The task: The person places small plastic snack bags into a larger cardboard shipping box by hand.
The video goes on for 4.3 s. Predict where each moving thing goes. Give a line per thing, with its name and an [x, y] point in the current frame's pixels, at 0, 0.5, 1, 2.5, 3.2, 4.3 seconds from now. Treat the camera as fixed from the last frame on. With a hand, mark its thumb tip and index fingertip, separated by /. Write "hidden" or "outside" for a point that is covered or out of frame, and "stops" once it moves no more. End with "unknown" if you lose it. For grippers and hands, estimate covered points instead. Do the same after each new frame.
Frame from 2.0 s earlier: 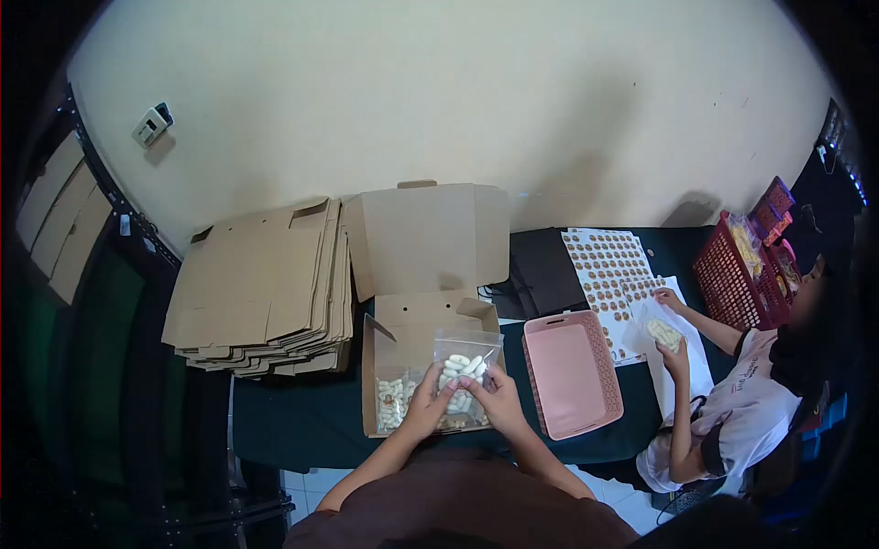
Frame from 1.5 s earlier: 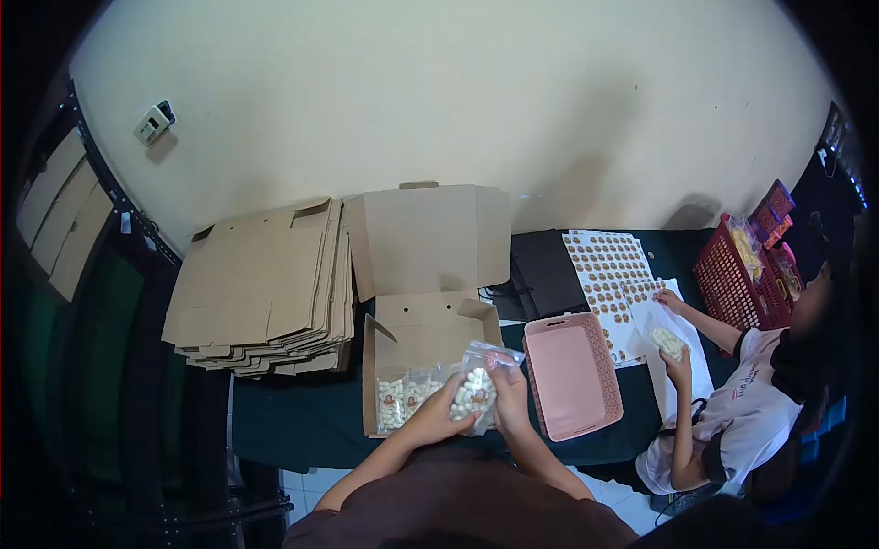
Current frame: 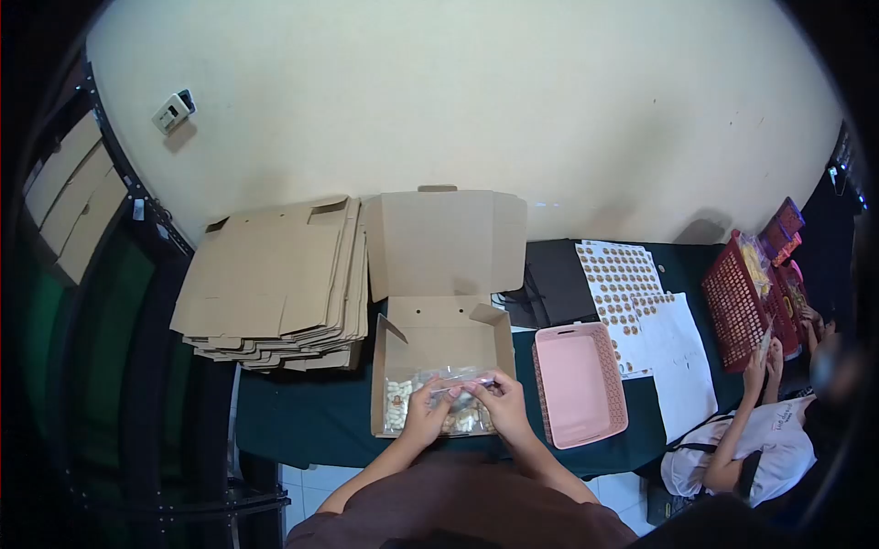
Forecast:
clear zip bag of white snacks: [460, 394] [460, 403] [468, 424] [472, 378] [427, 347] [410, 346]
left hand: [456, 391]/[460, 385] [436, 384]/[446, 381] [454, 453]/[468, 447] [463, 392]/[464, 365] [401, 367]/[404, 360] [420, 407]/[411, 383]
right hand: [470, 387]/[470, 382] [486, 386]/[476, 388] [523, 451]/[509, 444] [491, 357]/[482, 355] [452, 346]/[446, 348] [432, 348]/[431, 336]

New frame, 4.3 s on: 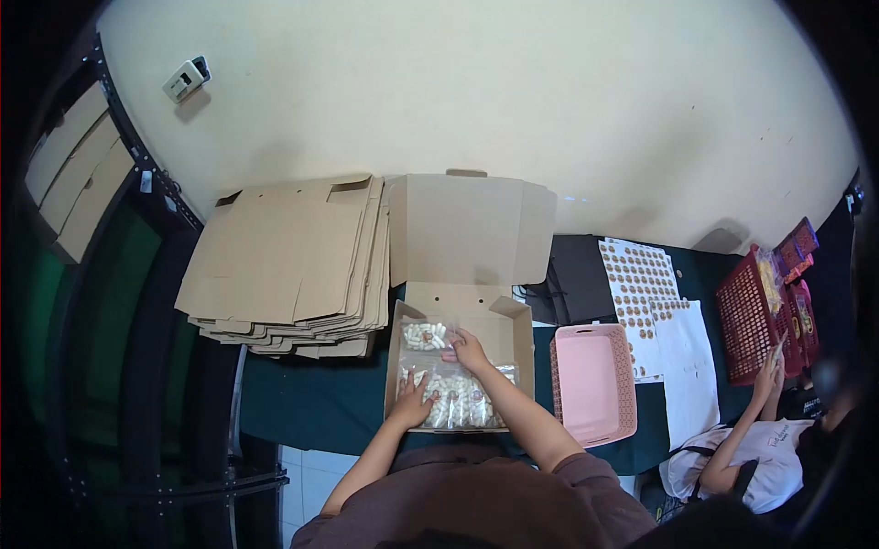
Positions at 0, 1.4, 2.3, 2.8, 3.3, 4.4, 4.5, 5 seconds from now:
clear zip bag of white snacks: [429, 336] [430, 341] [430, 341] [435, 340] [443, 341] [446, 374] stops
left hand: [434, 399]/[426, 374] [443, 417]/[441, 386] [433, 404]/[421, 377] [441, 371]/[437, 346] [434, 360]/[433, 341] [452, 349]/[453, 352] [452, 349]/[453, 352] [447, 342]/[451, 347]
right hand: [450, 338]/[450, 326] [477, 400]/[478, 390] [494, 386]/[495, 378] [499, 392]/[501, 384] [482, 370]/[484, 356] [460, 365]/[466, 366] [460, 368]/[466, 371] [461, 376]/[472, 382]

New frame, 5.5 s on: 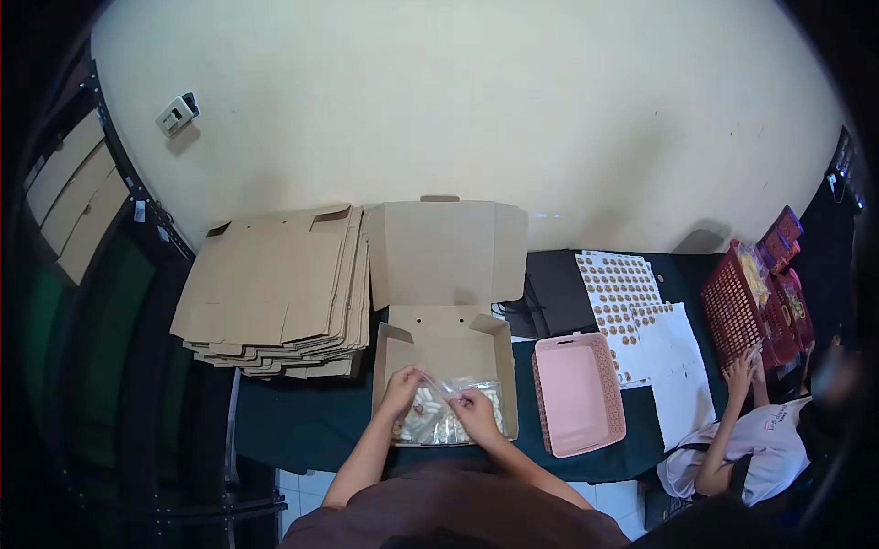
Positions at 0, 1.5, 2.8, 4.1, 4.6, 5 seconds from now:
clear zip bag of white snacks: [427, 406] [453, 394] [431, 363] [414, 360] stops
left hand: [420, 370]/[428, 373] [450, 404]/[446, 384] [420, 427]/[414, 410] [417, 423]/[412, 411] [417, 421]/[413, 410] [419, 425]/[407, 401]
right hand: [449, 401]/[456, 401] [455, 391]/[452, 388] [457, 367]/[455, 364] [416, 392]/[414, 375] [434, 383]/[431, 373] [449, 419]/[448, 409]

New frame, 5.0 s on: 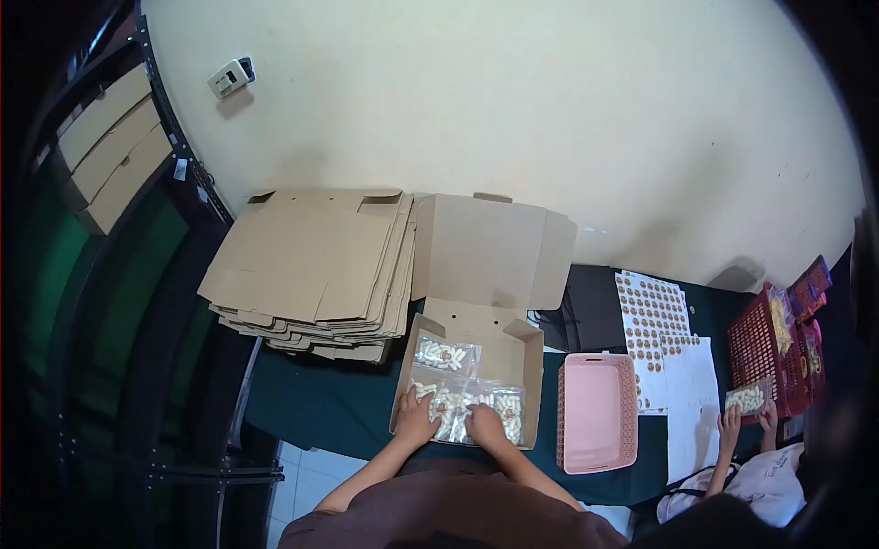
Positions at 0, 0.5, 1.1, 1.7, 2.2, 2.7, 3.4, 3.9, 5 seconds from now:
clear zip bag of white snacks: [747, 399] [747, 399] [747, 399] [747, 399] [726, 368] [658, 355] [524, 381] [524, 392] [529, 373]
left hand: [440, 421]/[431, 395] [457, 415]/[458, 399] [488, 414]/[488, 408] [593, 430]/[599, 412] [607, 427]/[599, 419] [581, 387]/[579, 378] [494, 378]/[497, 366] [515, 420]/[510, 380] [506, 385]/[500, 355]
right hand: [469, 419]/[470, 409] [495, 418]/[497, 412] [495, 426]/[494, 419] [600, 446]/[604, 437] [611, 425]/[614, 422] [591, 385]/[585, 376] [524, 386]/[507, 377] [525, 390]/[515, 377] [525, 398]/[529, 372]

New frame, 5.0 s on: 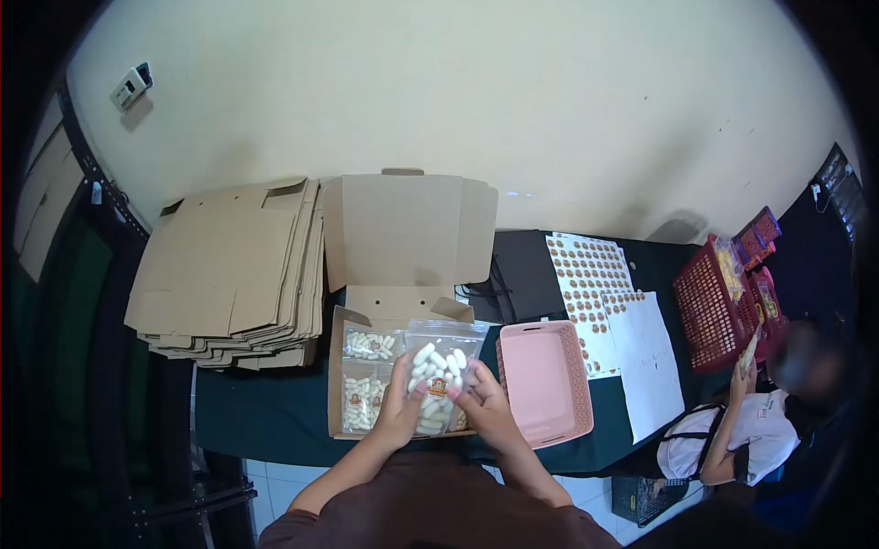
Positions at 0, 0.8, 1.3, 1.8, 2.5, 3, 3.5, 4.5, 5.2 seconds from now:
clear zip bag of white snacks: [439, 375] [441, 384] [436, 377] [442, 383] [450, 383] [447, 381] [447, 397] [424, 391] [417, 396]
left hand: [429, 380]/[419, 346] [446, 417]/[428, 349] [435, 389]/[428, 360] [430, 389]/[428, 366] [449, 406]/[437, 368] [445, 401]/[437, 368] [437, 399]/[439, 378] [442, 403]/[431, 368] [415, 397]/[415, 393]
right hand: [453, 391]/[454, 360] [440, 400]/[445, 369] [447, 389]/[442, 371] [444, 403]/[445, 371] [455, 385]/[453, 365] [448, 386]/[452, 361] [466, 365]/[461, 355] [436, 379]/[440, 358] [457, 399]/[438, 395]

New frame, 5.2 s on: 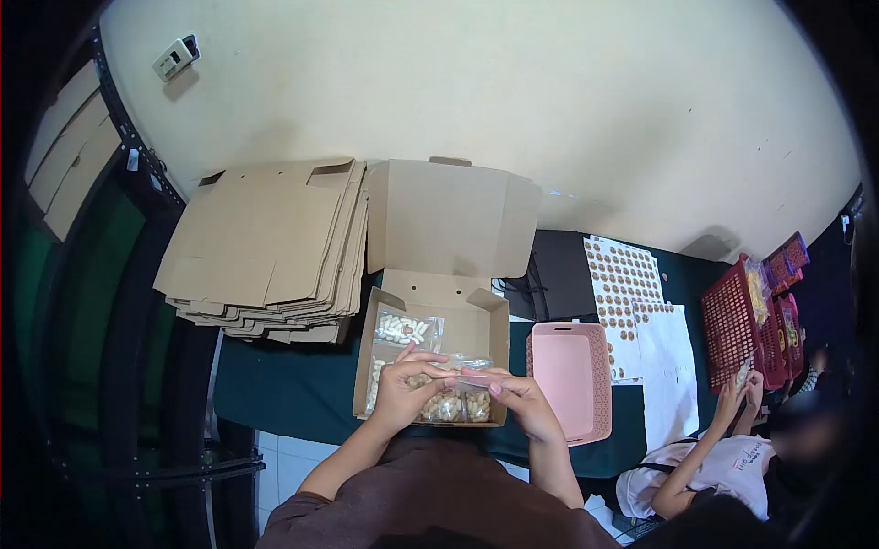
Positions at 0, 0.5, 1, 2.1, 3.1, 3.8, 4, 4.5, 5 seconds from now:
clear zip bag of white snacks: [455, 380] [472, 389] [458, 372] [439, 367] [465, 369] [498, 335] [476, 329] [453, 331] [452, 337]
left hand: [450, 382]/[450, 378] [428, 363]/[439, 340] [442, 389]/[431, 358] [399, 350]/[402, 337] [423, 355]/[423, 343] [399, 354]/[401, 340] [408, 348]/[408, 328] [407, 353]/[406, 329] [431, 363]/[439, 344]
right hand: [492, 387]/[473, 381] [518, 368]/[501, 367] [524, 357]/[510, 346] [470, 381]/[469, 378] [505, 373]/[494, 373] [532, 346]/[518, 347] [508, 331]/[497, 332] [477, 348]/[485, 340] [477, 358]/[494, 339]

